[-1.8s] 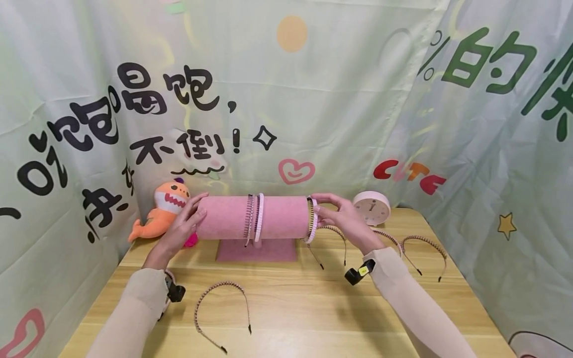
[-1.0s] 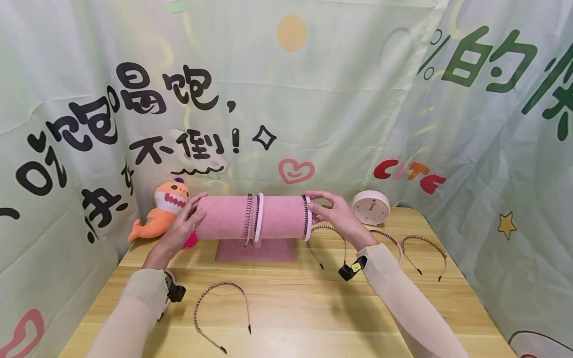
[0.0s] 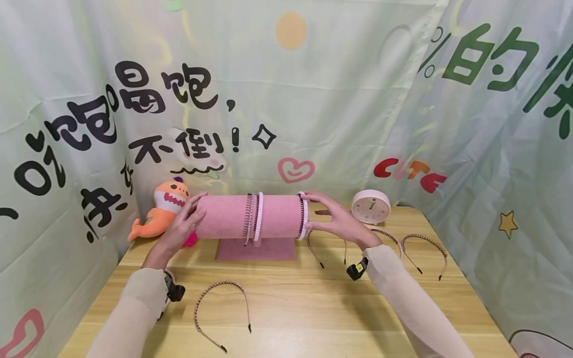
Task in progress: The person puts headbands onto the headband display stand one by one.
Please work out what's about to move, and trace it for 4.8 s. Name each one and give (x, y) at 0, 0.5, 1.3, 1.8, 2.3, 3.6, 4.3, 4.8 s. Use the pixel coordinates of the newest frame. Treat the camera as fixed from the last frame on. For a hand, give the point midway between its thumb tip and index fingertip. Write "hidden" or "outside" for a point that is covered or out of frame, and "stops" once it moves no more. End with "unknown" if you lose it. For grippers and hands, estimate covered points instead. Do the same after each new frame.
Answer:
pale pink headband with black teeth: (304, 216) (294, 216) (278, 217) (270, 217) (264, 217) stops
right hand: (308, 211) (298, 209) (281, 209) (272, 209) (266, 209) (275, 197) (314, 195) (326, 206)

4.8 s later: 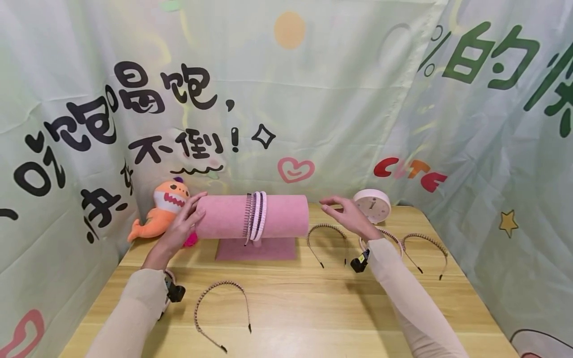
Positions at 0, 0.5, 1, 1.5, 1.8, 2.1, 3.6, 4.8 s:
thin pink and black woven headband: (327, 238) (327, 238) (327, 238) (327, 237) (326, 237) (327, 238) (337, 247) (344, 253)
right hand: (326, 205) (332, 216) (334, 226) (333, 229) (333, 228) (338, 228) (353, 236) (362, 237)

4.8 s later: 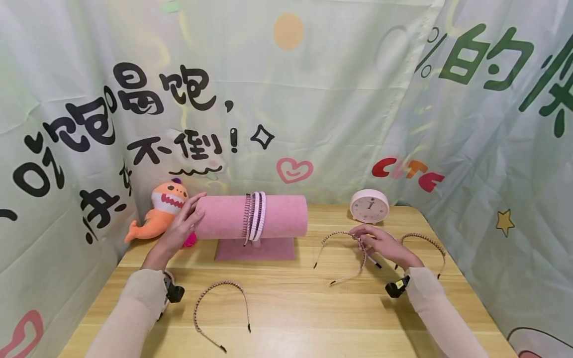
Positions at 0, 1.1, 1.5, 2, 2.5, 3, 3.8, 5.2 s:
thin pink and black woven headband: (343, 252) (347, 263) (346, 267) (339, 258) (339, 258) (338, 252) (329, 228) (311, 216)
right hand: (360, 237) (361, 246) (361, 251) (360, 247) (359, 247) (357, 239) (347, 219) (316, 204)

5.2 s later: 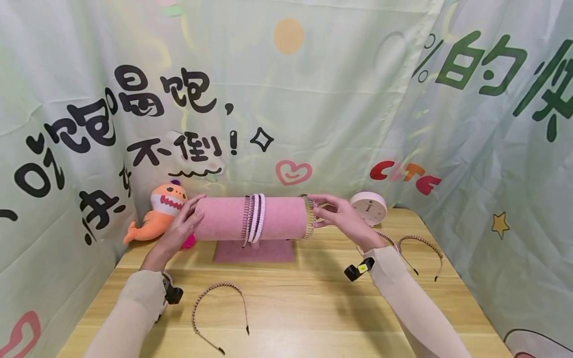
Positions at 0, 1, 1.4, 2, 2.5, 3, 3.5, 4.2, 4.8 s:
thin pink and black woven headband: (310, 218) (303, 219) (303, 219) (289, 218) (276, 218) (269, 218) stops
right hand: (315, 206) (309, 208) (308, 208) (293, 208) (281, 207) (275, 206) (272, 206) (291, 202) (332, 204)

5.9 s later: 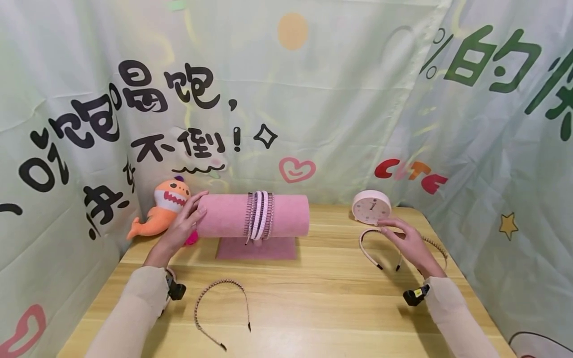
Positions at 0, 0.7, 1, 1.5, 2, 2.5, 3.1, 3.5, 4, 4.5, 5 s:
pale pink headband with black teeth: (380, 243) (380, 243) (380, 243) (380, 241) (380, 243) (381, 247) (378, 255) (375, 258) (373, 262) (364, 262) (360, 261)
right hand: (385, 227) (393, 235) (390, 236) (387, 238) (388, 239) (392, 242) (391, 245) (391, 246) (388, 251) (384, 255) (382, 252)

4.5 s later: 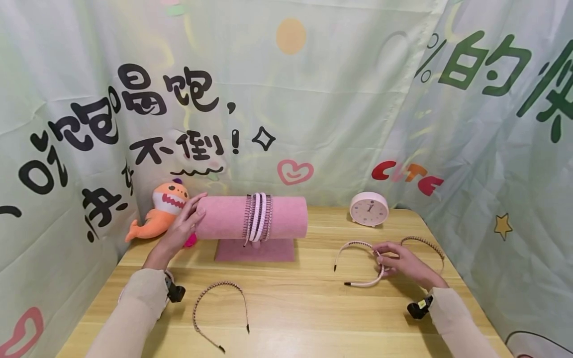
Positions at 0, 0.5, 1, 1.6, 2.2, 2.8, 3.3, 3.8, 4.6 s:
pale pink headband with black teeth: (362, 262) (358, 260) (352, 256) (347, 239) (329, 221) (319, 217) (308, 216) (306, 217) (296, 217)
right hand: (381, 256) (379, 253) (375, 246) (362, 228) (346, 212) (331, 208) (316, 205) (311, 204) (302, 207)

